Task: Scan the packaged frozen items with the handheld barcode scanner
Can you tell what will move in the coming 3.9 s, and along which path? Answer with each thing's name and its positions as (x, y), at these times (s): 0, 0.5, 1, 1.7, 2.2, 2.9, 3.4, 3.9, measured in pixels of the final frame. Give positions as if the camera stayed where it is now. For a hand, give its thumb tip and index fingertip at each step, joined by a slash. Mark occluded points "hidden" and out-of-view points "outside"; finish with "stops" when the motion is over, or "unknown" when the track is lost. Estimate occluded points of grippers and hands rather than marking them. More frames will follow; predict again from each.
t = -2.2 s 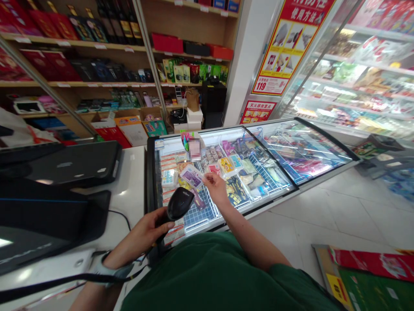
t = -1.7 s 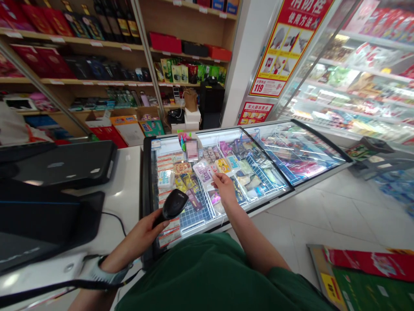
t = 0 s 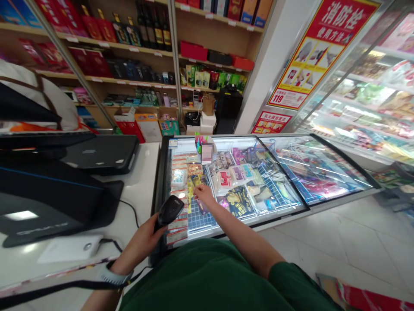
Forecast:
black handheld barcode scanner: (169, 211) (156, 213) (148, 214) (187, 203) (191, 205) (177, 206) (172, 210) (163, 209)
clear packet with blue label: (179, 177) (179, 177) (181, 178) (206, 184) (207, 187) (249, 170) stops
left hand: (168, 224)/(169, 214) (155, 226)/(155, 219) (149, 226)/(148, 221) (183, 217)/(184, 206) (189, 219)/(189, 207) (174, 221)/(173, 211) (169, 223)/(168, 215) (161, 224)/(162, 213)
right hand: (192, 188)/(193, 192) (178, 182)/(183, 186) (185, 178)/(185, 181) (218, 190)/(218, 188) (220, 193)/(220, 192) (258, 175)/(256, 178) (258, 174)/(257, 180) (231, 203)/(232, 204)

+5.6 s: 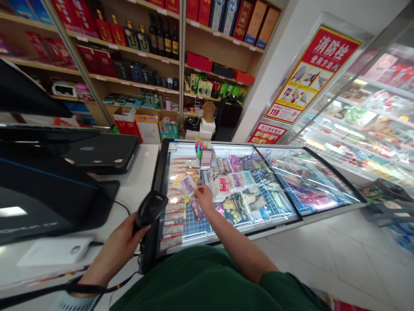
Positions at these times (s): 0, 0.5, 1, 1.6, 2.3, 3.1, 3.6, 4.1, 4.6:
black handheld barcode scanner: (151, 209) (179, 212) (186, 211) (183, 210) (175, 211) (146, 217) (135, 218) (141, 216) (168, 210)
clear packet with purple label: (189, 185) (200, 191) (201, 190) (210, 186) (227, 185) stops
clear packet with yellow label: (175, 181) (175, 181) (175, 181) (175, 181) (175, 181) (175, 181) (179, 180) (190, 184) (196, 188)
left hand: (148, 224)/(147, 216) (174, 226)/(174, 214) (181, 225)/(181, 214) (181, 224)/(180, 212) (172, 226)/(170, 216) (145, 231)/(142, 225) (134, 232)/(132, 227) (140, 229)/(138, 224) (164, 225)/(163, 216)
right hand: (195, 189)/(196, 190) (211, 197)/(212, 197) (212, 198)/(214, 197) (221, 193)/(222, 194) (236, 191)/(236, 197) (183, 188)/(185, 192) (176, 182)/(180, 183) (192, 184)/(195, 184) (205, 194)/(205, 193)

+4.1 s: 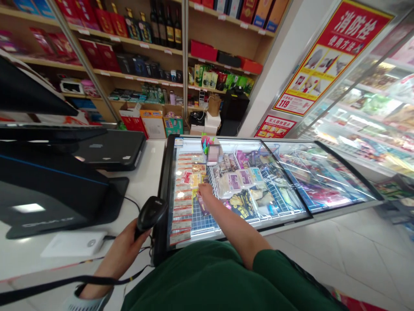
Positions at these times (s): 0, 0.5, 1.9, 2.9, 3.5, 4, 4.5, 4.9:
black handheld barcode scanner: (151, 214) (177, 209) (194, 214) (189, 215) (184, 215) (156, 218) (141, 220) (143, 218)
clear packet with yellow label: (197, 181) (204, 186) (217, 188) (259, 176) stops
left hand: (150, 227)/(148, 221) (174, 225)/(173, 215) (192, 229)/(190, 216) (187, 230)/(184, 218) (181, 228)/(180, 216) (155, 232)/(153, 224) (140, 235)/(137, 230) (140, 231)/(139, 225)
right hand: (200, 181)/(202, 181) (214, 192)/(213, 191) (231, 195)/(230, 193) (268, 180)/(266, 185) (234, 205)/(233, 206) (188, 189)/(196, 189) (178, 183)/(193, 177) (185, 183)/(195, 177)

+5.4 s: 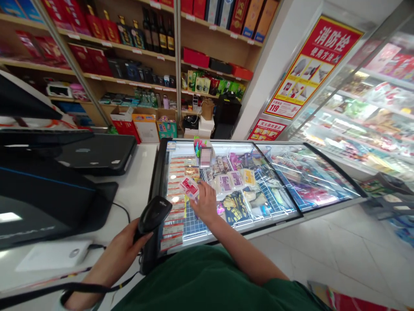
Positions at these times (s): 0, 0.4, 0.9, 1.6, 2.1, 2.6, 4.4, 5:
black handheld barcode scanner: (154, 215) (179, 216) (183, 217) (181, 217) (181, 216) (179, 217) (352, 178) (383, 150)
clear packet with red label: (190, 187) (205, 188) (204, 188) (203, 189) (204, 188) (236, 179) stops
left hand: (151, 231)/(150, 223) (174, 233)/(174, 220) stops
right hand: (193, 198)/(197, 185) (209, 200)/(214, 188) (210, 201)/(215, 190) (209, 202)/(213, 190) (209, 201)/(215, 189) (234, 189)/(245, 183) (327, 177)/(324, 171) (365, 155)/(358, 153)

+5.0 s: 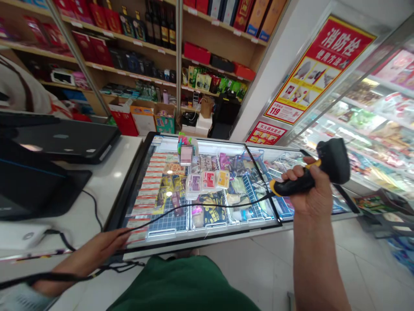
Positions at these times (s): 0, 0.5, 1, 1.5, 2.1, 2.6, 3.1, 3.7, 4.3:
black handheld barcode scanner: (329, 163) (234, 203) (219, 209) (217, 207) (212, 205) (208, 207) (202, 209) stops
clear packet with purple label: (195, 182) (195, 182) (195, 182) (191, 185) (184, 182) (179, 179) (175, 178) stops
left hand: (132, 235)/(133, 234) (170, 219)/(170, 220) (188, 195)/(184, 202) (186, 192)/(182, 197) (175, 187)/(175, 191) (167, 183)/(168, 181) (161, 181)/(163, 179) stops
right hand: (311, 167)/(307, 164) (224, 209)/(224, 210) (209, 216)/(211, 215) (207, 214)/(211, 212) (204, 214)/(208, 210) (202, 219)/(205, 212) (197, 221)/(200, 214) stops

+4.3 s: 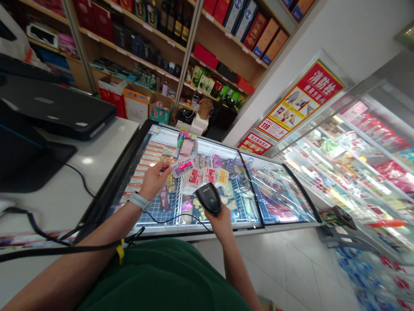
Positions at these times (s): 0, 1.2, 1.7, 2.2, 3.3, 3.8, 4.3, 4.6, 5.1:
black handheld barcode scanner: (208, 199) (210, 202) (211, 202) (218, 203) (224, 207) stops
clear packet with purple label: (184, 167) hidden (148, 169) stops
clear packet with red label: (194, 176) (194, 176) (194, 176) (194, 176) (192, 176) (185, 181) (188, 180) (193, 179) (195, 180)
right hand: (206, 210)/(206, 204) (206, 213)/(207, 206) (207, 213)/(209, 209) (213, 213)/(215, 208) (219, 216)/(220, 214) stops

